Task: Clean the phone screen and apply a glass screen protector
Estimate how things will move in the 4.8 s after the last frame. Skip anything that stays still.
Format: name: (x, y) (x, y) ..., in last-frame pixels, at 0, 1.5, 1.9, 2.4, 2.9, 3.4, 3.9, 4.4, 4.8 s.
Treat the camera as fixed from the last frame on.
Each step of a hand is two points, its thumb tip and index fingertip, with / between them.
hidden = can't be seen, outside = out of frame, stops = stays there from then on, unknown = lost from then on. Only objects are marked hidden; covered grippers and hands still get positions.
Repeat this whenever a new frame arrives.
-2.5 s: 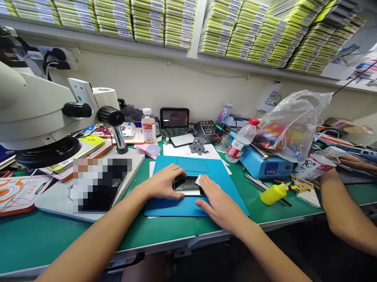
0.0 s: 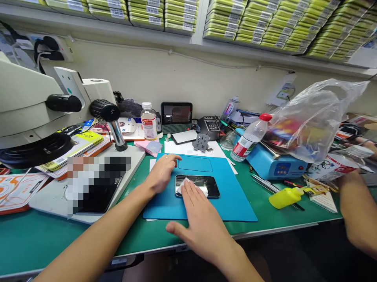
white cleaning wipe: (184, 186) (172, 184) (171, 185) (180, 183) (180, 181) (179, 176) (174, 180) (176, 181) (173, 180)
left hand: (172, 162)/(181, 161) (175, 163)/(182, 168) (176, 164)/(183, 169) (178, 164)/(184, 169) (180, 165)/(185, 169) (178, 162)/(183, 165) (176, 160)/(181, 164) (172, 156)/(178, 160) (172, 155)/(177, 159)
right hand: (163, 221)/(179, 183) (162, 214)/(173, 181) (162, 210)/(172, 180) (166, 210)/(179, 181) (165, 206)/(181, 176) (165, 198)/(179, 172) (158, 209)/(172, 176) (163, 214)/(174, 181) (157, 204)/(171, 176)

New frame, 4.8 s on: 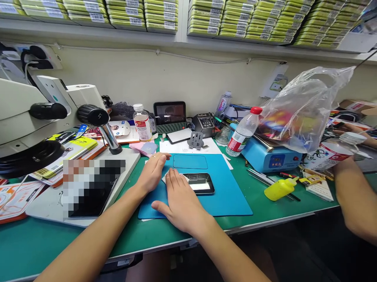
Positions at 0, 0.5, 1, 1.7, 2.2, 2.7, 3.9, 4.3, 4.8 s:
white cleaning wipe: (167, 179) (170, 177) (184, 178) (194, 175) (198, 175) (195, 177) (187, 180) (181, 184) (168, 182)
left hand: (165, 154)/(172, 158) (163, 154)/(170, 159) (165, 155)/(172, 162) (172, 161)/(178, 165) (172, 160)/(177, 165) (171, 159)/(177, 163) (168, 157)/(175, 161) stops
right hand: (152, 203)/(167, 175) (156, 204)/(170, 175) (172, 207)/(182, 177) (182, 202)/(193, 175) (182, 196)/(200, 175) (173, 203)/(190, 176) (176, 205)/(183, 179) (174, 207)/(178, 182) (155, 217)/(166, 182)

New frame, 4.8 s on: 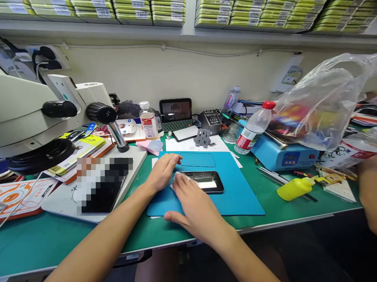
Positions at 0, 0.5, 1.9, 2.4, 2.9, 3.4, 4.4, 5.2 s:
white cleaning wipe: (176, 180) (197, 174) (192, 177) (185, 179) (189, 188) (189, 186) (187, 196) (186, 192)
right hand: (164, 215)/(174, 180) (185, 199)/(194, 172) (183, 205)/(190, 177) (170, 219)/(180, 181) (179, 223)/(187, 182) (179, 217)/(184, 182) (175, 218)/(179, 188) (173, 216)/(181, 183)

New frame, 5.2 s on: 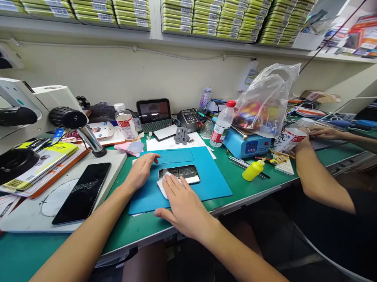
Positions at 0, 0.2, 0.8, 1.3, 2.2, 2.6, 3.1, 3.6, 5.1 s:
white cleaning wipe: (164, 185) (167, 174) (164, 187) (171, 186) (160, 185) (162, 181) (167, 180) (169, 182) (165, 172)
left hand: (153, 153)/(160, 159) (154, 154)/(161, 159) (154, 156)/(160, 160) (154, 155)/(159, 160) (153, 153)/(160, 157) (154, 152)/(161, 158) (154, 154)/(159, 160) (156, 156)/(158, 163) (159, 162)/(165, 163)
right hand: (152, 208)/(160, 178) (153, 199)/(163, 173) (147, 216)/(158, 182) (153, 210)/(163, 179) (149, 208)/(158, 179) (152, 199)/(162, 173) (160, 202)/(166, 177) (166, 205)/(170, 177) (157, 191)/(168, 166)

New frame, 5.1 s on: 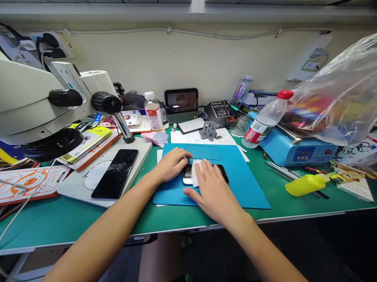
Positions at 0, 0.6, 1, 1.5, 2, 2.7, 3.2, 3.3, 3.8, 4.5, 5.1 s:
white cleaning wipe: (197, 172) (193, 175) (221, 177) (238, 168) (238, 168) (238, 168) (238, 168) (232, 166) (228, 140) (234, 150) (234, 150)
glass screen protector: (203, 153) (203, 153) (203, 153) (203, 153) (203, 150) (202, 153) (201, 152) (201, 152) (195, 148) (211, 169) (209, 172)
left hand: (186, 159)/(192, 160) (184, 153)/(188, 155) (183, 151)/(187, 154) (177, 152)/(179, 150) (183, 151)/(183, 149) (200, 161)/(194, 141) (196, 156)/(189, 134) (195, 156)/(187, 130) (195, 156)/(194, 136) (210, 184)/(207, 157) (200, 186)/(201, 157)
right hand: (182, 188)/(194, 163) (187, 191)/(194, 168) (229, 181)/(218, 173) (213, 153)/(211, 143) (210, 156)/(204, 143) (206, 157)/(199, 146) (218, 162)/(212, 149) (224, 165)/(220, 158) (222, 140)/(219, 138) (226, 185)/(222, 151) (227, 181)/(221, 156)

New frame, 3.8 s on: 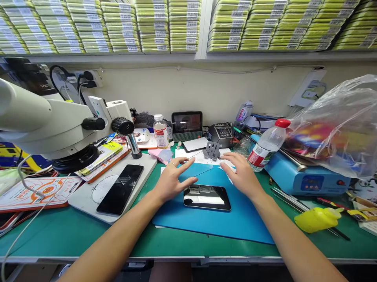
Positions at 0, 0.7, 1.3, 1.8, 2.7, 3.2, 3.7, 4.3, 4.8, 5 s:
white cleaning wipe: (227, 164) (235, 174) stops
glass screen protector: (196, 169) (211, 192) (209, 195) (207, 196) stops
left hand: (195, 177)/(195, 158) (210, 208)/(208, 178) (199, 209)/(202, 178) (190, 208)/(198, 182) (191, 207)/(198, 183) (192, 209)/(199, 183) (192, 208)/(198, 184) (192, 208)/(199, 183) (179, 190)/(190, 182) (186, 199)/(193, 186)
right hand: (223, 163)/(220, 160) (226, 210)/(222, 174) (227, 207)/(221, 178) (224, 211)/(217, 182) (223, 214)/(217, 183) (223, 216)/(218, 187) (223, 213)/(218, 187) (224, 213)/(218, 185) (227, 198)/(221, 182) (227, 205)/(220, 183)

